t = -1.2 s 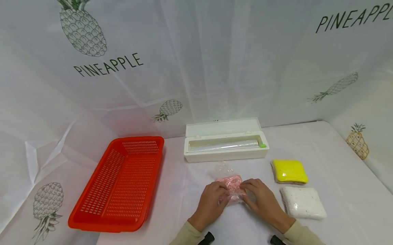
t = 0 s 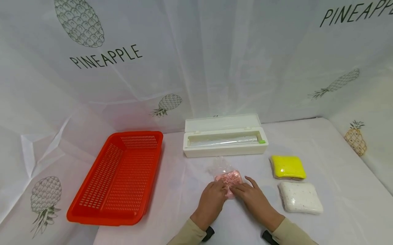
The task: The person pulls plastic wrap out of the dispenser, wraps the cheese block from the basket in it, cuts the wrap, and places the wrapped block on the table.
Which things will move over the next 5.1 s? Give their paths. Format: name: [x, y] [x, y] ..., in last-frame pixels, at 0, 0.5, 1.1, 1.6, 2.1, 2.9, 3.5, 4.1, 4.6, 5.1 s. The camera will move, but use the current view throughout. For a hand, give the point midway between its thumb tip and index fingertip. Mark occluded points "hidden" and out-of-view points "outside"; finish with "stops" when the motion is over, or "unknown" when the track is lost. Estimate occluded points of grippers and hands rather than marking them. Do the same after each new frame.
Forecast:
pink cheese block in plastic wrap: [230, 184] [231, 187] [232, 184] [234, 188] [234, 189] [235, 190] [232, 186] [230, 190] [230, 191] [241, 176]
left hand: [228, 198] [228, 190] [219, 183] [223, 176] [226, 181] [231, 196] [227, 187] [223, 189] [225, 198] [237, 187]
right hand: [238, 194] [235, 186] [238, 171] [236, 170] [241, 177] [244, 192] [240, 181] [236, 180] [241, 197] [254, 179]

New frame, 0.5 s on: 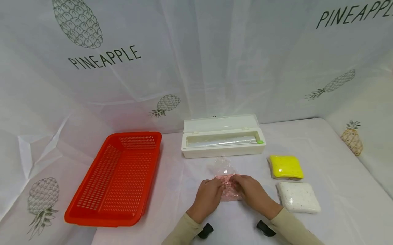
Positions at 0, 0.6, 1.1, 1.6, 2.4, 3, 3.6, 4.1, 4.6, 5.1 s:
pink cheese block in plastic wrap: [229, 187] [231, 184] [232, 188] [232, 189] [233, 190] [231, 187] [228, 190] [229, 191] [240, 176] [244, 168]
left hand: [226, 190] [217, 183] [222, 176] [224, 181] [229, 197] [225, 187] [222, 189] [223, 198] [236, 187] [240, 179]
right hand: [234, 187] [237, 171] [235, 170] [240, 178] [242, 192] [239, 181] [234, 180] [239, 197] [253, 179] [257, 172]

